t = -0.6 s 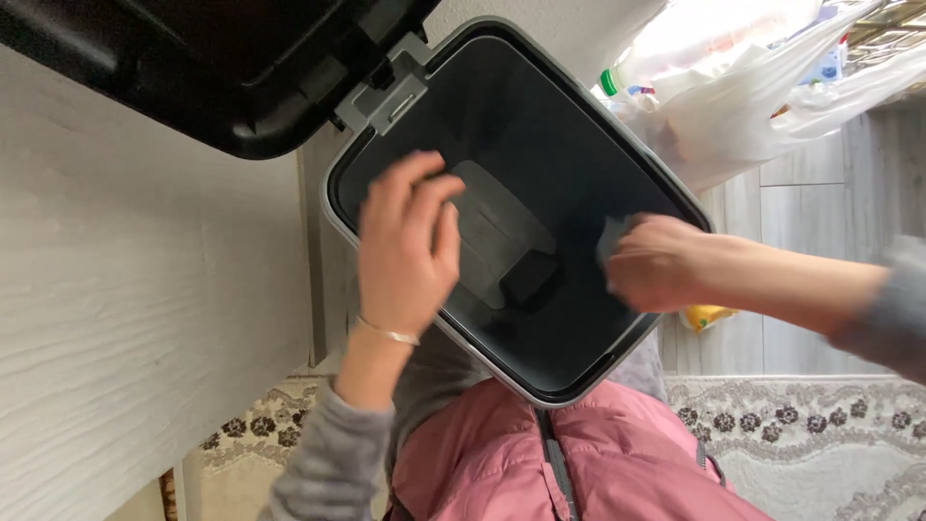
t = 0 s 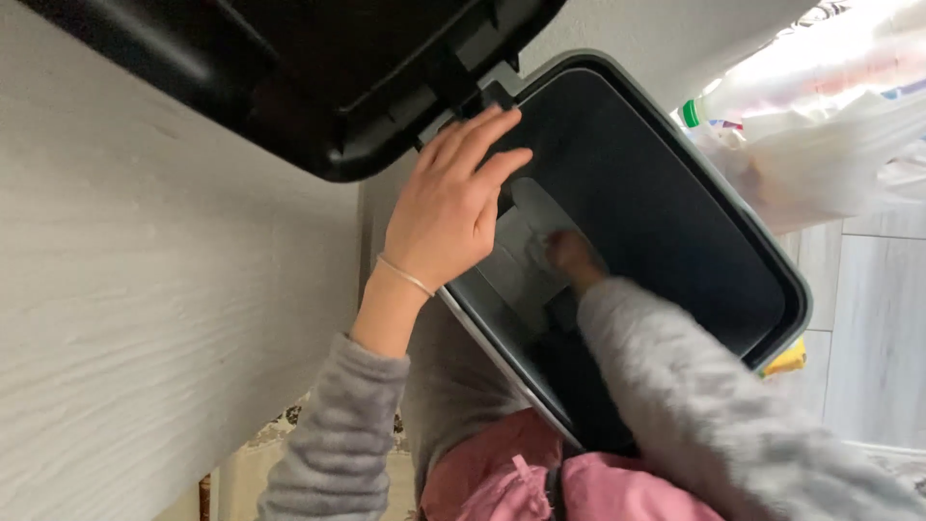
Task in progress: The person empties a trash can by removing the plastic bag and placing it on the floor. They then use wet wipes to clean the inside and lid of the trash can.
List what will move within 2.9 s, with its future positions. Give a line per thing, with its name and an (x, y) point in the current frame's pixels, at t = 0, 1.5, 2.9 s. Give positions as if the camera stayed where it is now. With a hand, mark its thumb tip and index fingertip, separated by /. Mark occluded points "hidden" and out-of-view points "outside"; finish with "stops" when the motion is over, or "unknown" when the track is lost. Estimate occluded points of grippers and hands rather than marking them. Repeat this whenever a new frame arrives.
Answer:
wet wipe: (540, 249) (523, 181) (477, 242)
left hand: (493, 172)/(532, 150) (474, 171)/(524, 153) (483, 165)/(524, 160)
right hand: (549, 243)/(551, 247) (513, 200)/(509, 192) (477, 253)/(480, 228)

